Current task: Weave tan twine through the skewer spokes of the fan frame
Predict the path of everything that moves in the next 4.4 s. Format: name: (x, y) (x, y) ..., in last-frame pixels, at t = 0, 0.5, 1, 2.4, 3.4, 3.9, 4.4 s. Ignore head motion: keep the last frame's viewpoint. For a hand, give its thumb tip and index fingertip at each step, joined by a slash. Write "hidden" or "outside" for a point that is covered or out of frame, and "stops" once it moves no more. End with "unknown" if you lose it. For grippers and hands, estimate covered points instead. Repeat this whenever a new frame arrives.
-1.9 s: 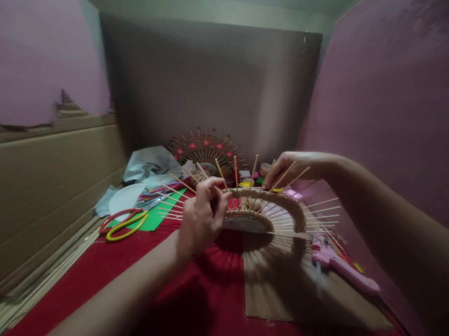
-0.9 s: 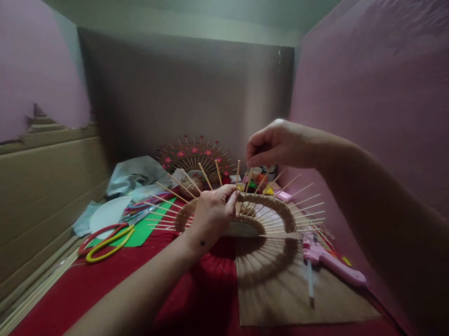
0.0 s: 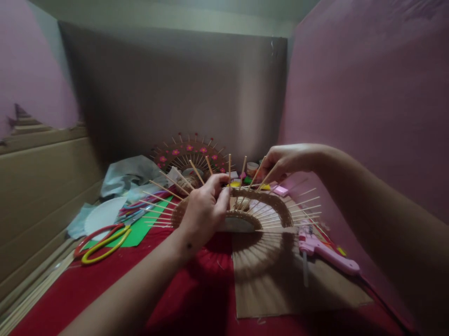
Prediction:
skewer fan frame with woven bands: (232, 205) (236, 207) (237, 205) (193, 203) (200, 208) (198, 208) (195, 211)
tan twine: (254, 185) (258, 185) (267, 169) (232, 179) (239, 211) (238, 213) (237, 214)
left hand: (229, 189)/(230, 180) (249, 195)/(247, 190) (248, 189)/(248, 190) (197, 177)/(196, 189) (203, 187)/(200, 195) (197, 174)/(199, 179) (213, 195)/(214, 202)
right hand: (263, 187)/(260, 187) (264, 191)/(268, 188) (274, 162)/(279, 161) (247, 172)/(237, 175) (237, 226)/(227, 225) unknown

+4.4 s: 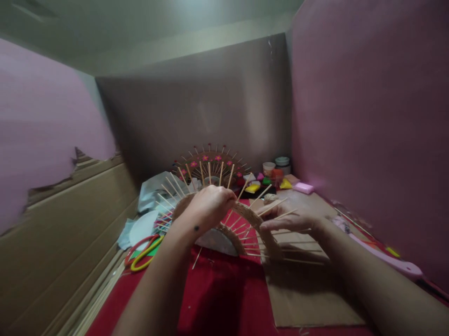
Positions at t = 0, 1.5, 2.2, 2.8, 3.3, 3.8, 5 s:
tan twine: (260, 217) (270, 210) (276, 201) (261, 212) (262, 211) hidden (274, 202)
left hand: (234, 200)/(236, 206) (252, 209)/(252, 213) (247, 204)/(247, 210) (242, 203)/(243, 209) (248, 208)/(250, 212) (256, 218)/(253, 222) (238, 200)/(239, 207)
right hand: (265, 231)/(254, 231) (278, 205)/(278, 205) (290, 197)/(295, 197) (272, 224)/(260, 217) (273, 225)/(259, 221) unknown

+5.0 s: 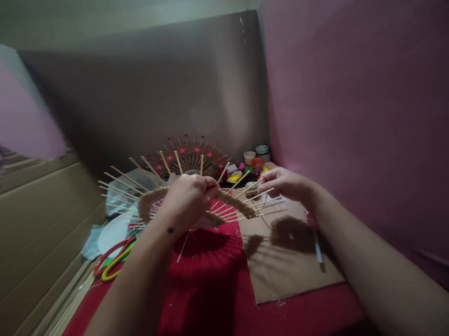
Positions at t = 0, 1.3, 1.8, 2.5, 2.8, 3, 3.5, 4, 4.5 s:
skewer fan frame with woven bands: (195, 201) (190, 198) (182, 189) (189, 187) (190, 185) (187, 186) (182, 187) stops
tan twine: (253, 189) (246, 198) (237, 197) (240, 192) (239, 191) (237, 191) (252, 175) (253, 173) (253, 197)
left hand: (215, 190)/(218, 197) (205, 182)/(206, 192) (194, 172)/(199, 182) (221, 180)/(221, 176) (222, 179)/(220, 176) (222, 180)/(219, 181) (218, 183)/(215, 181) (216, 181)/(214, 182) (214, 181)/(212, 182)
right hand: (259, 191)/(260, 192) (251, 205)/(236, 198) (231, 198)/(224, 195) (236, 188)/(231, 200) (234, 191)/(224, 191) (232, 196)/(222, 190) (261, 167)/(264, 170) (265, 166)/(272, 171) (250, 183)/(260, 183)

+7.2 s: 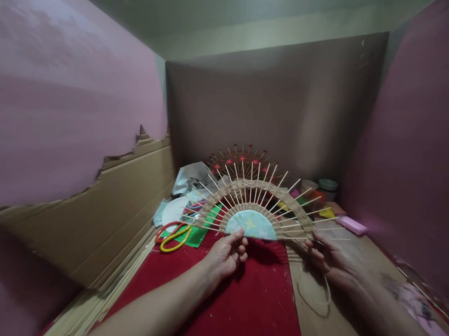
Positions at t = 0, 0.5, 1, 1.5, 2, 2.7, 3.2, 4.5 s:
skewer fan frame with woven bands: (251, 201) (250, 199) (243, 208) stops
tan twine: (314, 285) (315, 287) (302, 284) (311, 281) (309, 277) (323, 267) (336, 260) (308, 248)
left hand: (243, 230)/(241, 236) (241, 231)/(239, 236) (275, 256)/(280, 256) (286, 220)/(297, 217) (292, 232)/(305, 230) (289, 228)/(305, 227) (289, 228)/(302, 230) (291, 233)/(296, 225)
right hand: (309, 233)/(314, 237) (309, 231)/(315, 237) (298, 231)/(298, 239) (302, 229)/(309, 250) (300, 247)/(300, 245) (319, 238)/(314, 236) (343, 237)/(338, 235) (316, 254)/(309, 246)

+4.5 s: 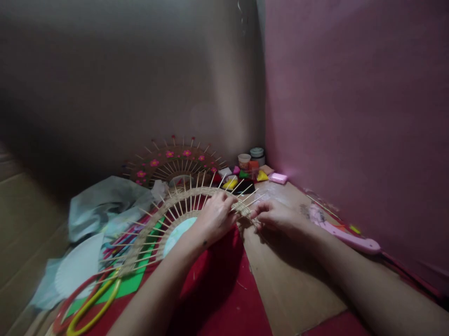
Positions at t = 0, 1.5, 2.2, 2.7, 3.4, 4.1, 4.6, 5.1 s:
skewer fan frame with woven bands: (181, 211) (187, 208) (186, 215) (189, 215) (192, 215) (193, 216) (194, 217) (197, 217)
tan twine: (251, 220) (271, 217) (260, 218) (261, 217) (263, 202) (264, 203) (266, 203) (260, 216)
left hand: (235, 214)/(238, 203) (241, 216)/(255, 203) (239, 230)/(256, 213) (242, 230)/(257, 219) (248, 239)/(262, 224) (247, 237)/(263, 224) (249, 239)/(265, 226) (249, 240)/(268, 225)
right hand: (258, 222)/(252, 217) (267, 192)/(275, 195) (256, 206)/(264, 209) (251, 212)/(261, 216) (263, 191)/(270, 196) (266, 187)/(274, 195) (266, 185)/(274, 194) (246, 220)/(247, 218)

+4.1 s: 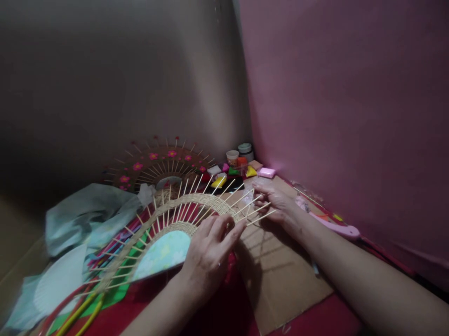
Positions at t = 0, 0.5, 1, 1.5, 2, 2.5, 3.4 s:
skewer fan frame with woven bands: (172, 220) (174, 221) (176, 221) (174, 221) (175, 222) (172, 225) (170, 229)
tan twine: (250, 200) (252, 200) (246, 213) (237, 207) (240, 211) (233, 207) (233, 211)
left hand: (231, 237)/(246, 222) (233, 238)/(248, 223) (232, 239)/(250, 222) (231, 239)/(246, 221) (232, 243)/(248, 224) (215, 220)/(220, 208) (209, 230)/(226, 210)
right hand: (251, 184)/(259, 191) (251, 182)/(259, 190) (233, 219)/(234, 216) (237, 215)/(230, 203) (233, 222)/(229, 214) (232, 214)/(223, 201) (235, 210)/(226, 208)

